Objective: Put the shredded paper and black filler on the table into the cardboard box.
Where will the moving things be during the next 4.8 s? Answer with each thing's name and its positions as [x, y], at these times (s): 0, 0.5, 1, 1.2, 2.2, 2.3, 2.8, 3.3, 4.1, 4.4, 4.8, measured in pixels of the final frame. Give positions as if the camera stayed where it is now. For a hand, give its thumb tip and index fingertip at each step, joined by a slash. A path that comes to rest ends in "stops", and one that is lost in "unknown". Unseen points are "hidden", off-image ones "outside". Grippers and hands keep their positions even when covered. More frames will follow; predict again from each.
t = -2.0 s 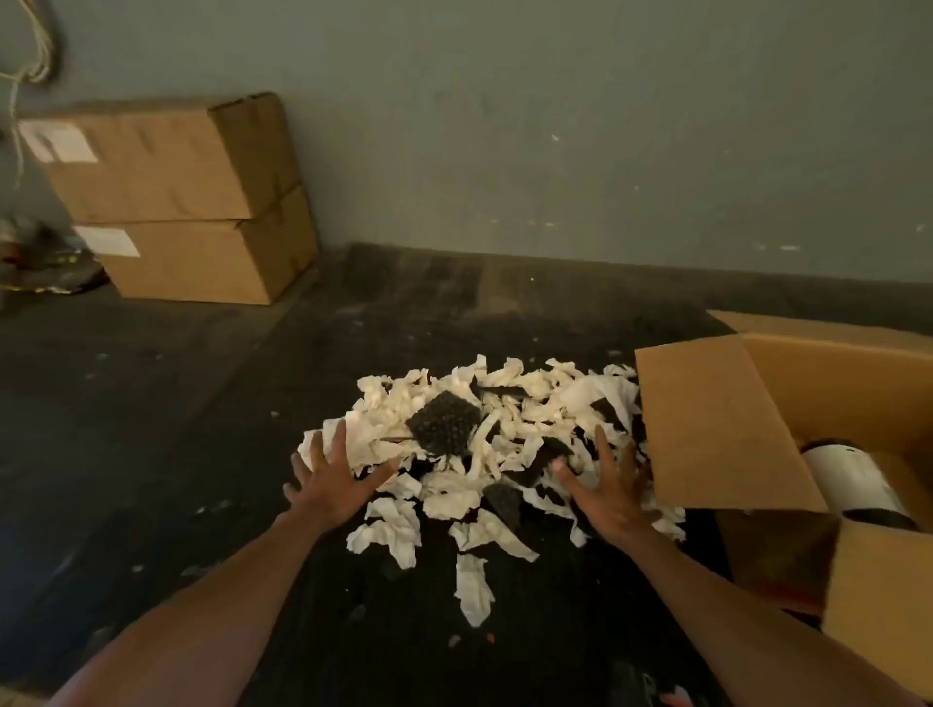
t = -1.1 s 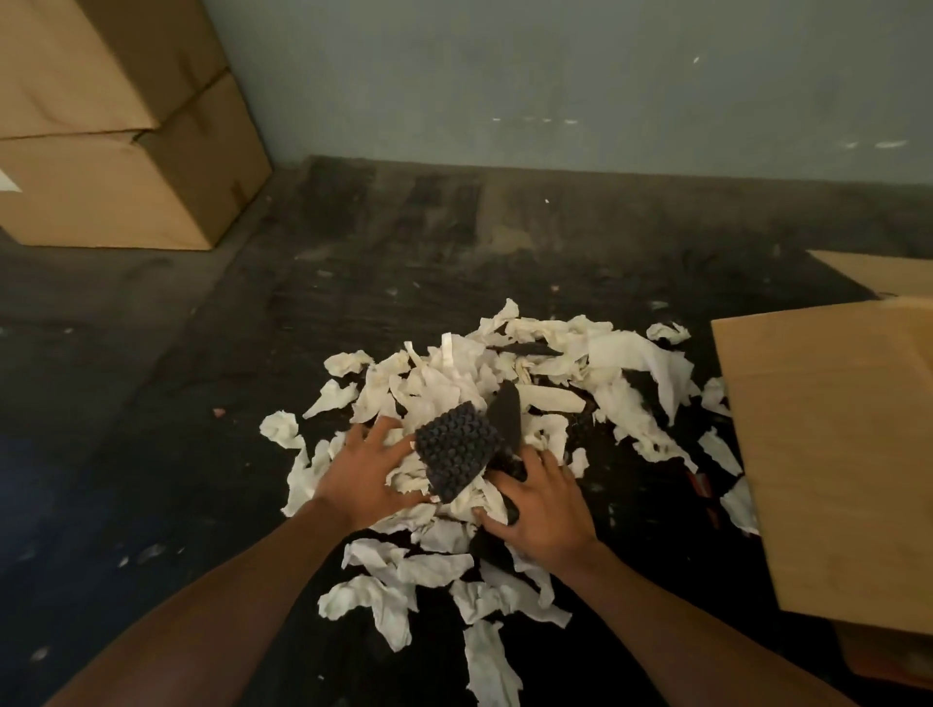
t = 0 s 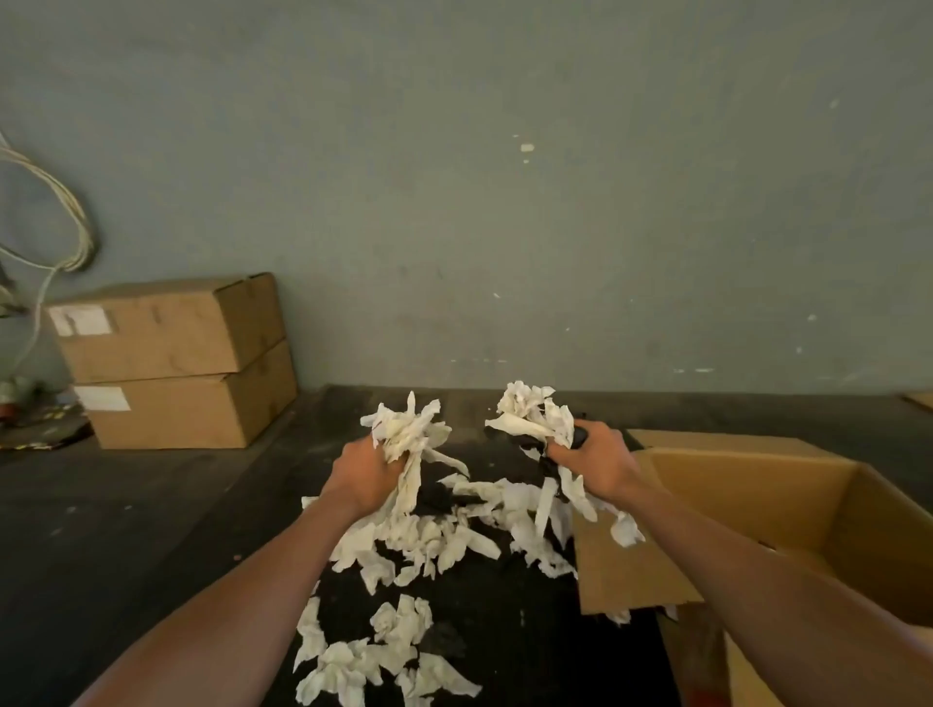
handful of shredded white paper: [405, 437] [656, 429] [733, 507] [742, 542] [709, 571] [706, 571] [729, 578] [713, 575] [724, 570] [729, 568] [719, 558]
handful of shredded paper and black filler: [539, 423] [773, 431] [825, 506] [830, 539] [822, 578] [821, 580] [854, 587] [829, 592] [847, 585] [850, 583] [832, 575]
left hand: [406, 452]/[397, 458] [660, 434]/[650, 435] [784, 512]/[709, 484] [796, 495]/[730, 511] [737, 554]/[702, 515] [740, 571]/[704, 543] [755, 590]/[739, 599] [777, 598]/[718, 539] [776, 614]/[741, 612] [793, 625]/[755, 625] [721, 451]/[705, 444]
right hand: [546, 444]/[544, 434] [781, 448]/[793, 455] [820, 518]/[793, 492] [824, 509]/[800, 503] [766, 519]/[738, 503] [756, 526]/[728, 522] [852, 601]/[852, 620] [809, 590]/[783, 538] [870, 602]/[835, 595] [873, 597]/[853, 600] [769, 487]/[748, 454]

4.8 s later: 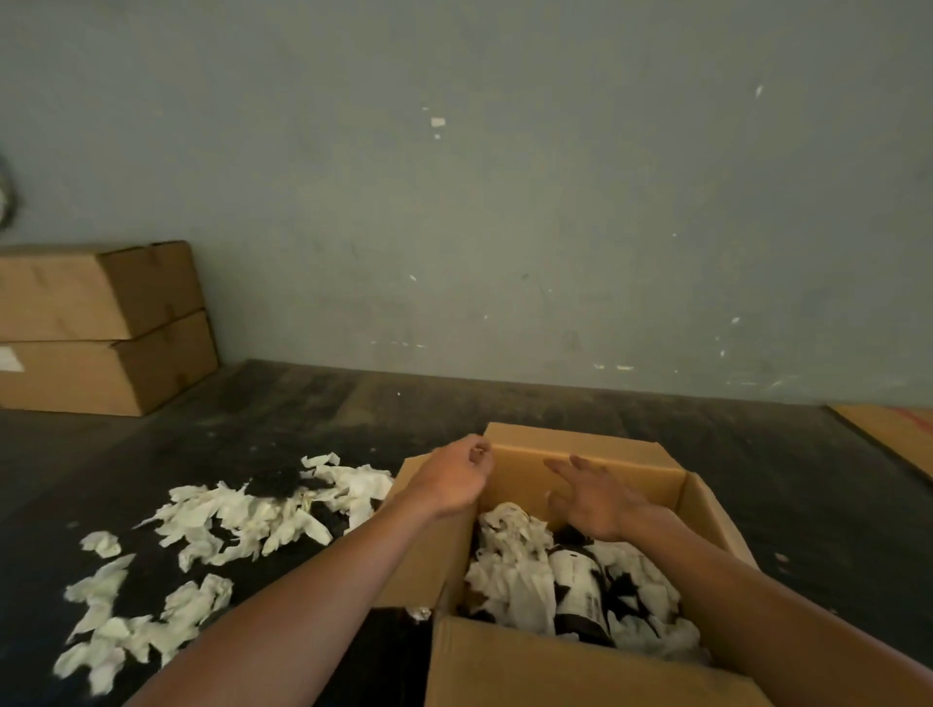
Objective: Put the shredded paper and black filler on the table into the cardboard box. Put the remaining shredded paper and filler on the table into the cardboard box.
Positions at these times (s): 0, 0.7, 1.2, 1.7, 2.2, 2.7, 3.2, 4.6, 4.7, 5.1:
handful of paper and black bubble wrap: hidden hidden hidden hidden hidden hidden hidden hidden [172, 569] [116, 567]
handful of torn white paper: hidden [367, 500] [367, 500] [367, 500] [367, 500] [347, 486] [374, 503] [258, 585] [241, 594] [183, 586]
left hand: [491, 451]/[491, 442] [78, 692]/[72, 615] outside/[28, 690] [116, 595]/[131, 546] [175, 520]/[158, 498] [210, 505]/[210, 481] [212, 514]/[216, 488] [237, 480]/[250, 476] [224, 476]/[240, 478] [106, 586]/[162, 503]
right hand: [543, 492]/[545, 455] [163, 667]/[213, 588] outside/[191, 665] [195, 567]/[223, 529] [380, 530]/[414, 532] [347, 469]/[372, 474] [380, 474]/[396, 492] [265, 458]/[279, 472] [249, 467]/[255, 479] [160, 566]/[205, 511]

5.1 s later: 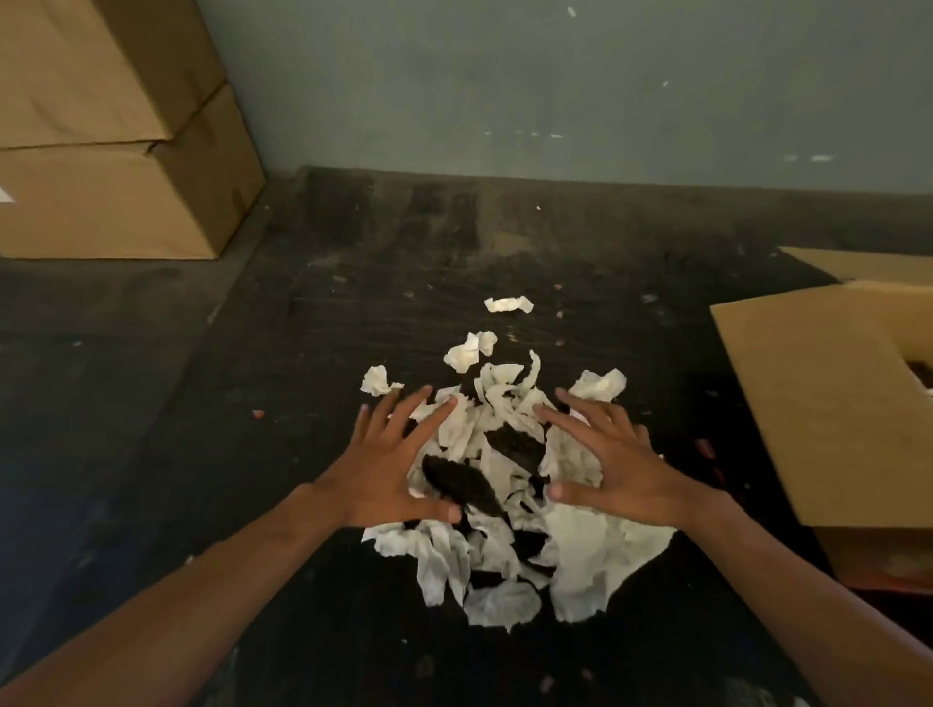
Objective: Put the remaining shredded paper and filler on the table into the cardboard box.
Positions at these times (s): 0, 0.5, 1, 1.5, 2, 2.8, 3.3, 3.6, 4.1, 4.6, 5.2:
handful of paper and black bubble wrap: [452, 488] [464, 483] [455, 455] [422, 405] [422, 391] outside outside outside outside outside outside
handful of torn white paper: [583, 510] [555, 479] [541, 456] [561, 395] [676, 313] outside outside outside outside outside outside
left hand: [459, 514]/[452, 399] [461, 541]/[482, 426] [458, 472]/[451, 430] [445, 407]/[432, 420] [434, 385]/[408, 387] outside/[880, 338] outside outside outside/[930, 391] outside/[917, 370] outside/[921, 380]
right hand: [543, 491]/[534, 407] [520, 521]/[515, 429] [530, 504]/[522, 444] [548, 397]/[553, 378] [671, 332]/[669, 321] outside outside outside outside outside outside

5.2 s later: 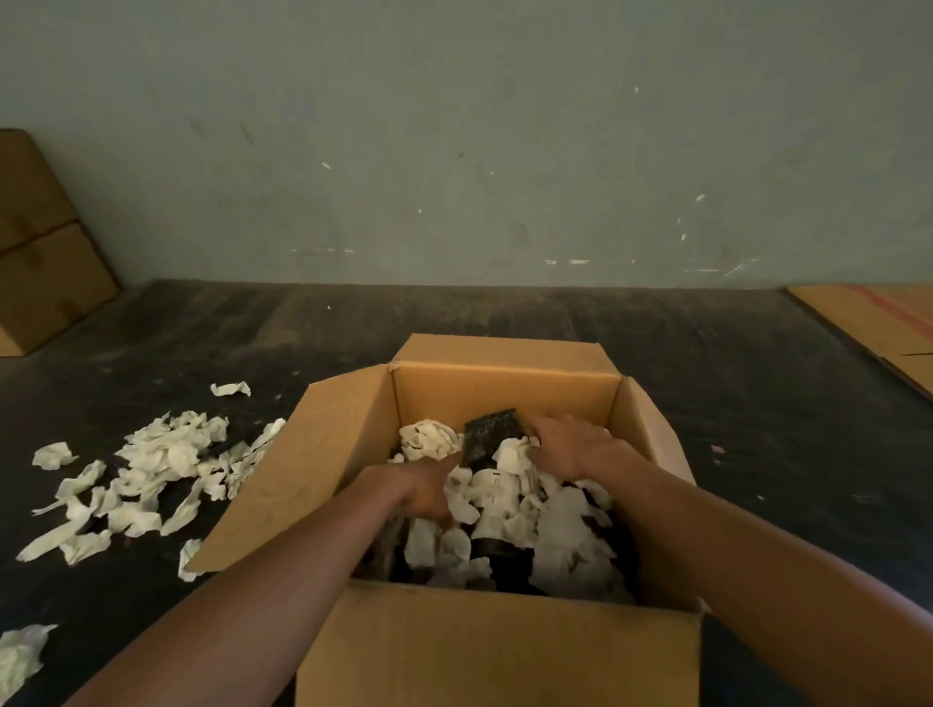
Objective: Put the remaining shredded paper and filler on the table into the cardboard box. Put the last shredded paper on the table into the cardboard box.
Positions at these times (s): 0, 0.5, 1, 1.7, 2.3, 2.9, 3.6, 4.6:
handful of paper and black bubble wrap: [464, 496] [458, 501] [454, 518] [434, 513] [365, 545] hidden hidden hidden
handful of torn white paper: [547, 503] [556, 507] [548, 506] [534, 520] [442, 563] hidden hidden hidden
small handful of white paper scraps: hidden hidden hidden hidden hidden outside [28, 494] [51, 483]
handful of white paper scraps: hidden hidden hidden hidden hidden [115, 529] [168, 465] [167, 516]
left hand: [457, 525]/[460, 444] [466, 542]/[454, 453] [468, 565]/[449, 501] [451, 528]/[443, 517] [135, 534]/[141, 476] outside [98, 534]/[81, 483] [101, 465]/[125, 437]
right hand: [523, 447]/[525, 430] [505, 453]/[493, 415] [549, 567]/[535, 508] [523, 492]/[527, 495] [202, 553]/[237, 472] outside [170, 501]/[210, 468] [209, 378]/[227, 383]

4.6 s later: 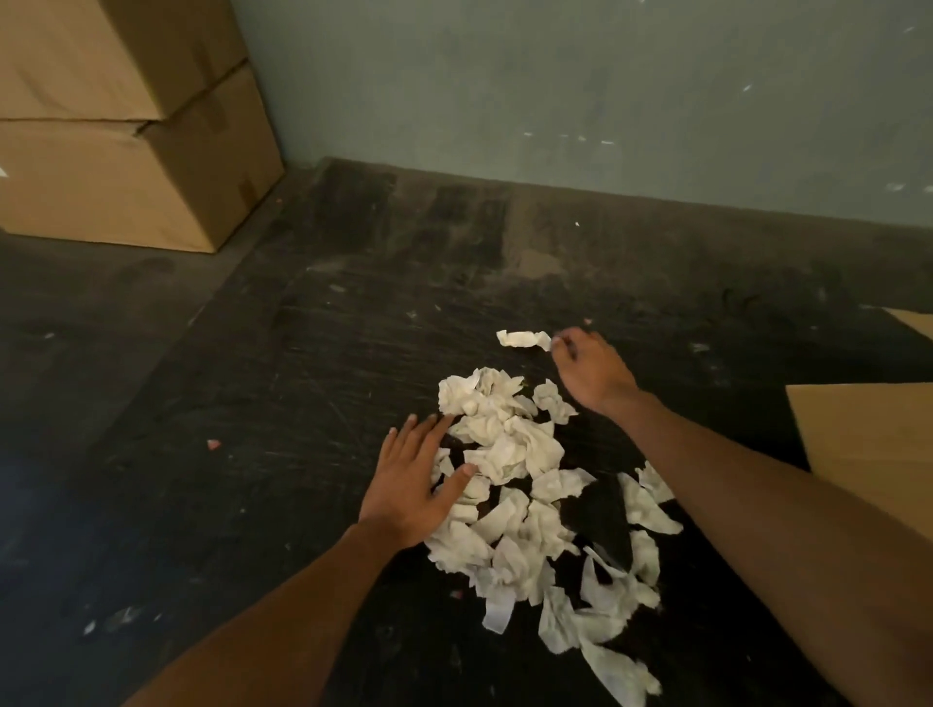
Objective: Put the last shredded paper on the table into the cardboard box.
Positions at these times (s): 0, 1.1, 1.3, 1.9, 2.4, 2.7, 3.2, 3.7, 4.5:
small handful of white paper scraps: [466, 510] [473, 524] [481, 518] [474, 506] [459, 497] [434, 487] outside hidden outside
handful of white paper scraps: [583, 554] [568, 547] [574, 553] [549, 519] [564, 478] [592, 453] [871, 577] outside outside
left hand: [469, 465]/[448, 410] [489, 525]/[476, 403] [458, 590]/[506, 447] [467, 543]/[477, 494] [463, 498]/[457, 487] [442, 476]/[426, 468] [466, 634]/[444, 619] outside outside
right hand: [552, 337]/[553, 340] [573, 556]/[587, 463] [570, 664]/[603, 513] [542, 546]/[546, 501] [571, 500]/[582, 525] [611, 473]/[610, 498] outside/[850, 608] outside outside

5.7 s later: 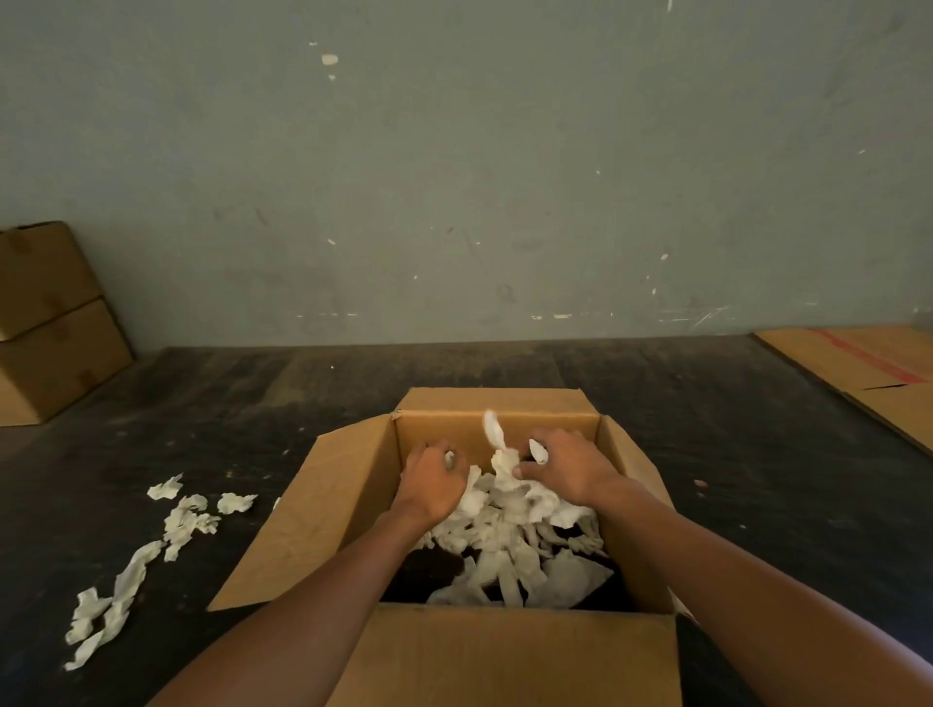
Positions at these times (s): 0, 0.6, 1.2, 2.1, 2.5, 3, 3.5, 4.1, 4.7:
small handful of white paper scraps: [464, 488] [461, 511] [461, 522] [444, 526] [422, 537] [422, 537] [422, 537] hidden hidden
handful of white paper scraps: [522, 478] [523, 513] [529, 523] [520, 527] [492, 531] [492, 531] [492, 531] hidden hidden
last few white paper scraps: [153, 551] [153, 551] [153, 551] [153, 551] [153, 551] [153, 551] [153, 551] [158, 529] [161, 530]
left hand: [463, 451]/[464, 458] [456, 465]/[457, 470] [495, 547]/[480, 508] [472, 566]/[464, 529] [383, 465]/[386, 432] [59, 627]/[82, 553] [67, 686]/[35, 599] [141, 590]/[142, 527] [135, 531]/[124, 544]
right hand: [511, 466]/[522, 457] [497, 458]/[521, 487] [505, 528]/[507, 504] [546, 541]/[549, 536] [429, 478]/[443, 434] [132, 601]/[175, 525] [112, 623]/[172, 548] [146, 541]/[180, 483] [162, 528]/[186, 517]

